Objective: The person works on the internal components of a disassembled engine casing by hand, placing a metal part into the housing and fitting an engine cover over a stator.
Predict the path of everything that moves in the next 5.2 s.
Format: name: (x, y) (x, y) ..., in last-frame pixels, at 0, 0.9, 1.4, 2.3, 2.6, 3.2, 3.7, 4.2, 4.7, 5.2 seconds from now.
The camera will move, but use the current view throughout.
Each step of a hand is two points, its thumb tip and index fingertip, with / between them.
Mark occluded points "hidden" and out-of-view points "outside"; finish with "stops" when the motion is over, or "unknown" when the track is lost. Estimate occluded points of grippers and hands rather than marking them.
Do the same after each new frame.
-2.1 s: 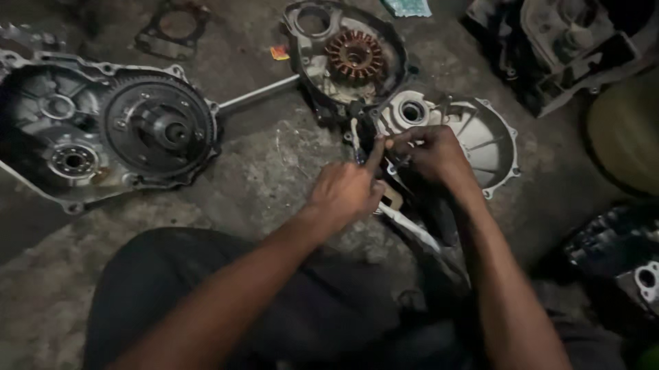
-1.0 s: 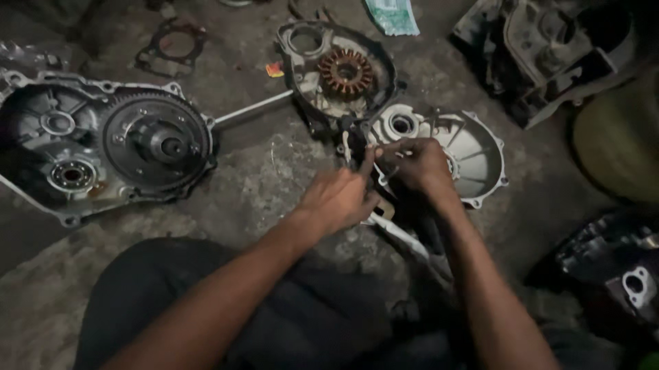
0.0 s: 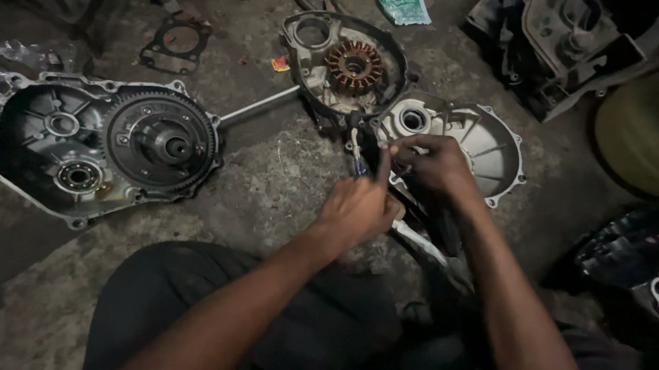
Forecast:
flat scraper blade: (402, 150) (401, 156) (399, 153) (403, 154) (396, 149) (394, 148) (394, 149) (396, 145) (393, 149) (387, 151)
left hand: (391, 205)/(380, 143) (388, 210)/(378, 145) (381, 205)/(373, 142) (387, 209)/(377, 143) (380, 205)/(375, 139) (378, 204)/(371, 137) (385, 212)/(370, 140) (381, 195)/(375, 139) (375, 199)/(372, 139) (375, 201)/(366, 142)
right hand: (399, 156)/(398, 145) (396, 159)/(393, 152) (397, 155)/(396, 149) (399, 158)/(394, 150) (393, 155)/(392, 147) (393, 153)/(387, 146) (399, 158)/(386, 146) (398, 149)/(390, 144) (388, 152)/(391, 150) (383, 157)/(387, 152)

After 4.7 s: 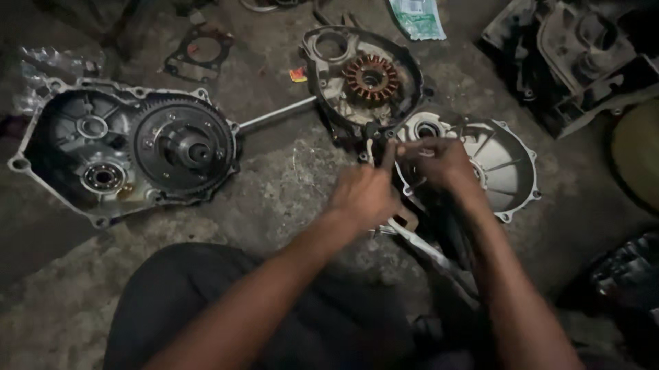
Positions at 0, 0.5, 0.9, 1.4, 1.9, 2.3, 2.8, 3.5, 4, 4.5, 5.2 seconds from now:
left hand: (392, 200)/(389, 140) (392, 202)/(384, 143) (387, 153)/(395, 162) (378, 153)/(380, 152) (391, 154)/(391, 142) (406, 206)/(400, 139) (406, 217)/(397, 143) (394, 210)/(396, 138) (389, 203)/(392, 138) (391, 176)/(401, 162) (387, 170)/(403, 139)
right hand: (404, 154)/(407, 152) (400, 158)/(403, 153) (406, 158)/(405, 154) (403, 154)/(401, 151) (413, 151)/(410, 147) (419, 153)/(415, 142) (422, 162)/(416, 147) (418, 155)/(406, 143) (427, 160)/(403, 139) (415, 150)/(411, 140) (414, 152)/(407, 149)

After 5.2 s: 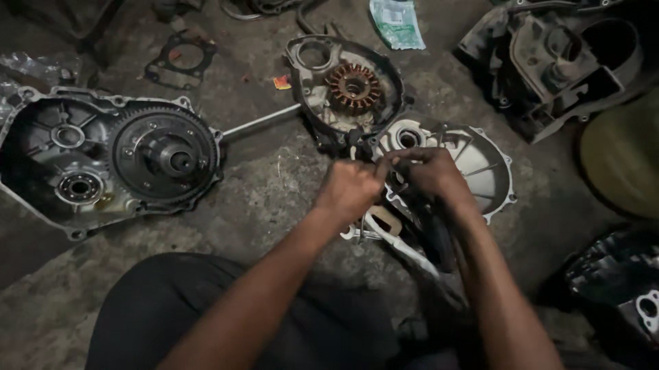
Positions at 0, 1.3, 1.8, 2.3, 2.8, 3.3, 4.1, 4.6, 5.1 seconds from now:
flat scraper blade: (402, 161) (402, 157) (405, 157) (401, 157) (399, 153) (400, 152) (391, 158) (396, 159) (391, 151)
left hand: (371, 180)/(386, 150) (372, 177)/(383, 158) (373, 177)/(385, 157) (370, 174)/(381, 156) (369, 174)/(379, 156) (369, 178)/(379, 163) (367, 186)/(381, 152) stops
right hand: (397, 163)/(390, 160) (397, 155)/(394, 151) (400, 156)/(397, 151) (401, 158)/(399, 153) (399, 155)/(395, 156) (402, 153)/(400, 151) (390, 160)/(387, 153) (396, 162)/(392, 152) (397, 155)/(392, 147)

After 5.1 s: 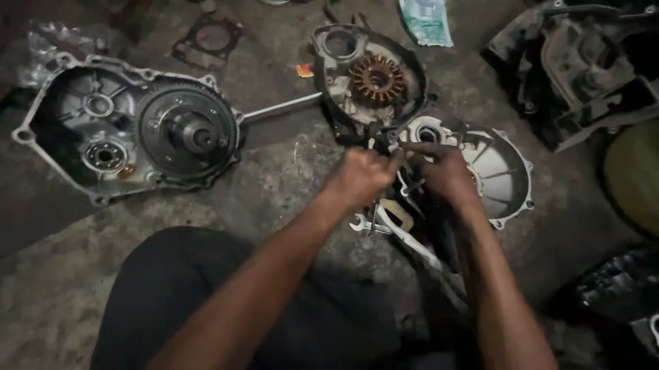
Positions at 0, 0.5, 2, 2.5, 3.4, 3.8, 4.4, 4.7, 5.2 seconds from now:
crankcase half with large gear: (130, 127) (130, 127) (130, 127) (130, 127) (130, 127) (130, 127) (130, 127) (130, 127) (127, 167)
engine cover with copper stator and cable: (371, 81) (371, 81) (371, 81) (371, 81) (371, 81) (374, 82) (366, 90) (367, 97) (360, 97)
silver ribbed casing with bearings: (464, 171) (464, 171) (464, 171) (464, 171) (464, 171) (464, 171) (489, 157) (491, 159) (482, 156)
flat scraper blade: (408, 153) (411, 154) (436, 145) (442, 180) (434, 194) (433, 186) (459, 184) (464, 189) (455, 184)
long steel rod tool: (282, 105) (282, 105) (282, 105) (282, 105) (282, 105) (282, 105) (286, 139) (289, 153) (276, 157)
left hand: (379, 179)/(400, 152) (380, 171)/(401, 143) (381, 149)/(376, 137) (379, 166)/(372, 174) (372, 142)/(355, 157) (355, 110)/(340, 120) (358, 121)/(343, 133) (367, 134)/(352, 144) (231, 147)/(185, 156)
right hand: (413, 158)/(409, 149) (410, 156)/(406, 148) (433, 142)/(433, 143) (442, 193)/(434, 175) (431, 206)/(430, 192) (413, 200)/(419, 190) (461, 198)/(464, 183) (457, 201)/(465, 180) (451, 200)/(463, 186)

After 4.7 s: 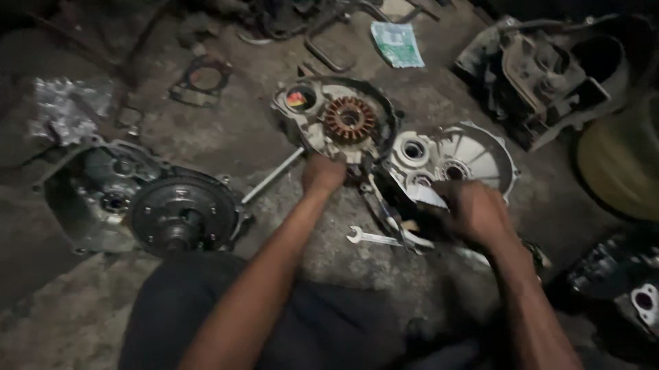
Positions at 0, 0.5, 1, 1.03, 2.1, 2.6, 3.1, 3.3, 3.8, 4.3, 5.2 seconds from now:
crankcase half with large gear: (142, 199) (129, 200) (99, 187) (94, 186) (101, 178) stops
flat scraper blade: (429, 196) (423, 193) (415, 193) (414, 193) (423, 169) hidden hidden hidden hidden hidden hidden
long steel rod tool: (273, 176) (262, 180) (262, 180) (262, 180) (262, 180) (262, 180) (277, 209) (271, 207) stops
left hand: (344, 154)/(332, 163) (220, 175)/(179, 186) (129, 138)/(93, 164) (126, 134)/(91, 159) (265, 136)/(247, 134) (343, 167)/(344, 158) (361, 195)/(356, 179) (353, 187)/(357, 173) (384, 213)/(393, 178) (393, 200)/(399, 181) (387, 193)/(396, 183)
right hand: (424, 207)/(430, 188) (421, 207)/(431, 194) (414, 206)/(421, 190) (413, 206)/(421, 190) (415, 170)/(417, 151) (407, 194)/(407, 197) (410, 198)/(411, 186) (409, 194)/(410, 186) stops

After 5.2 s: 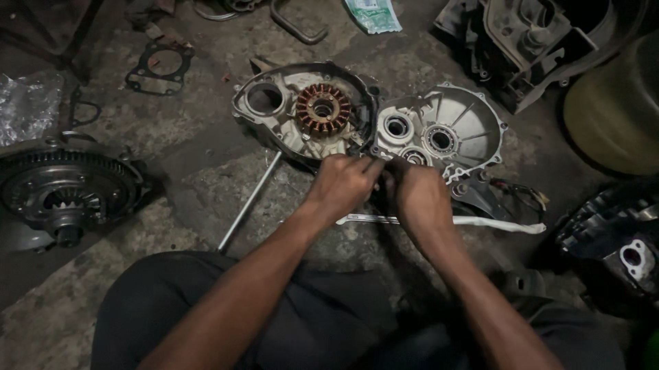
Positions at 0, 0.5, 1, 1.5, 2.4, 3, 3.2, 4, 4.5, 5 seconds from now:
left hand: (367, 177)/(376, 165) (367, 174)/(374, 164) (363, 190)/(372, 166) (370, 201)/(377, 161) (371, 199)/(377, 151) (385, 206)/(375, 158) (382, 211)/(372, 163) (378, 207)/(372, 158) (382, 207)/(374, 155) (384, 212)/(372, 156)
right hand: (388, 174)/(388, 166) (388, 175)/(387, 164) (383, 181)/(388, 171) (385, 176)/(388, 165) (389, 180)/(393, 170) (390, 172)/(397, 156) stops

